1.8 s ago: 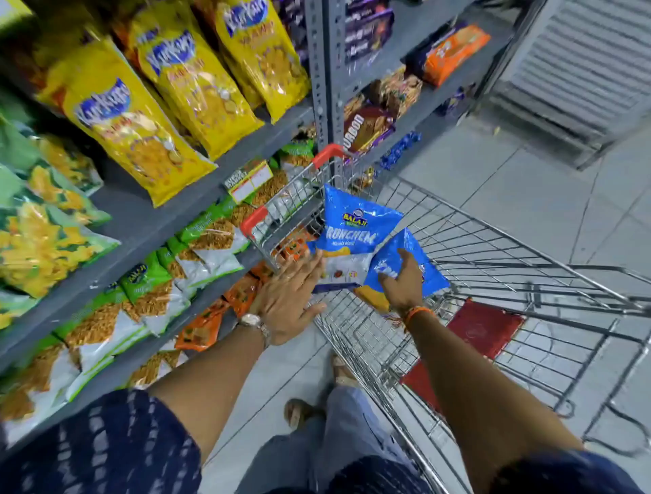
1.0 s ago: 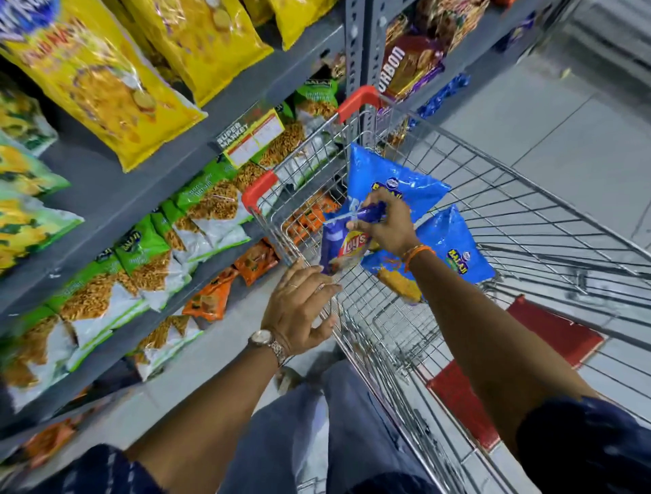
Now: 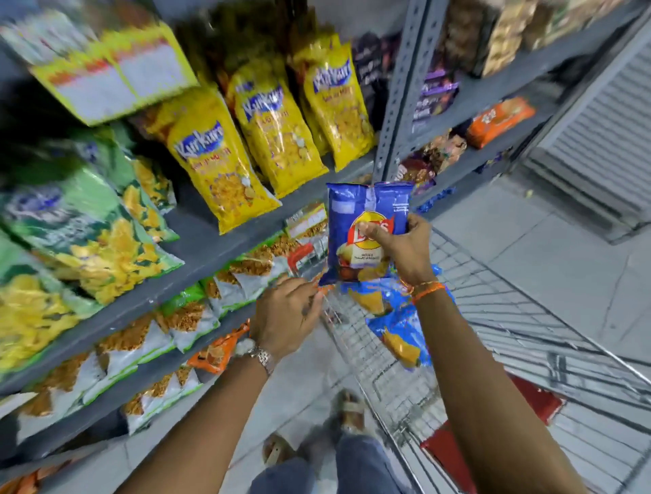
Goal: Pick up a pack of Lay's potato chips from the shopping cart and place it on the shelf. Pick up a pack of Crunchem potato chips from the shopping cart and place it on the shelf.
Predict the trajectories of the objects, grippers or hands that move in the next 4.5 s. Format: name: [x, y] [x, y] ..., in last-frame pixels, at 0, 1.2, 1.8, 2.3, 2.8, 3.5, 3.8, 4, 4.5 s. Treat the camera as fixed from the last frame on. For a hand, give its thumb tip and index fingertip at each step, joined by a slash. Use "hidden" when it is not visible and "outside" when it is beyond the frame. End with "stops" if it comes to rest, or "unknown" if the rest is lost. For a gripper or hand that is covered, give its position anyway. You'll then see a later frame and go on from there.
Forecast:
blue Balaji Crunchem chip bag: [374, 292] [374, 292] [374, 292] [374, 292] [374, 292] [388, 270] [380, 268] [373, 256] [344, 104]
left hand: [317, 287]/[312, 299] outside outside outside [343, 317]/[340, 300] [345, 327]/[351, 327] [345, 327]/[350, 328] [346, 327]/[348, 333] [264, 256]/[283, 260]

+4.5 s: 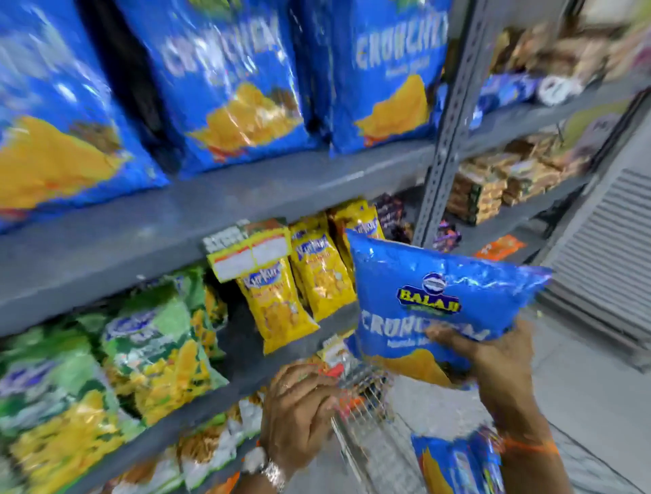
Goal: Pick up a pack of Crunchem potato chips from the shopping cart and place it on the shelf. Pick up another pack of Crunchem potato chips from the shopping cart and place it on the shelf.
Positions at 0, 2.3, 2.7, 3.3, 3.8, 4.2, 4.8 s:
blue Balaji Crunchem chip bag: [432, 314] hidden hidden hidden [240, 88] stops
blue Balaji Crunchem chip bag: [458, 466] hidden [465, 470] [442, 423] [418, 311] [150, 122] outside

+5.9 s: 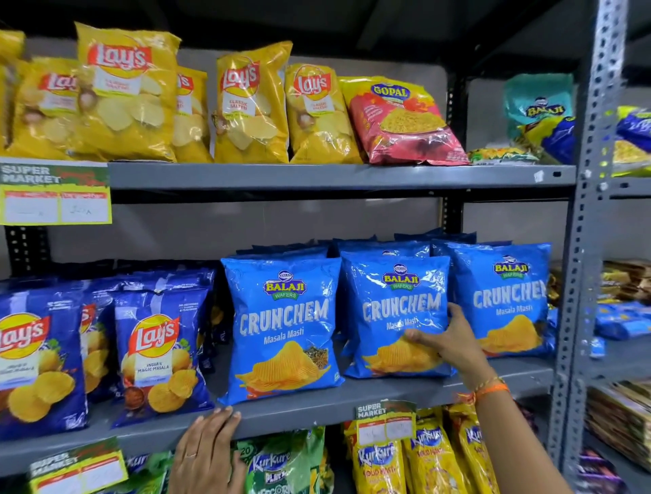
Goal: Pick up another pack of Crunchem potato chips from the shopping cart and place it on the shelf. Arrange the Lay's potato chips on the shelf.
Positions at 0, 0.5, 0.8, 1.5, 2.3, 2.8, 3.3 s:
dark blue Lay's chip bag: [159, 352] [159, 352] [159, 352] [159, 352] [147, 351] [139, 351] [138, 348]
left hand: [235, 455]/[237, 413] [233, 455]/[231, 415] [232, 458]/[233, 413] [193, 472]/[203, 419] outside/[9, 447] stops
right hand: [405, 335]/[432, 310] [406, 335]/[434, 293] [408, 318]/[457, 295] [289, 352]/[326, 298] [130, 392]/[186, 345] [117, 391]/[179, 347] [126, 380]/[173, 353]

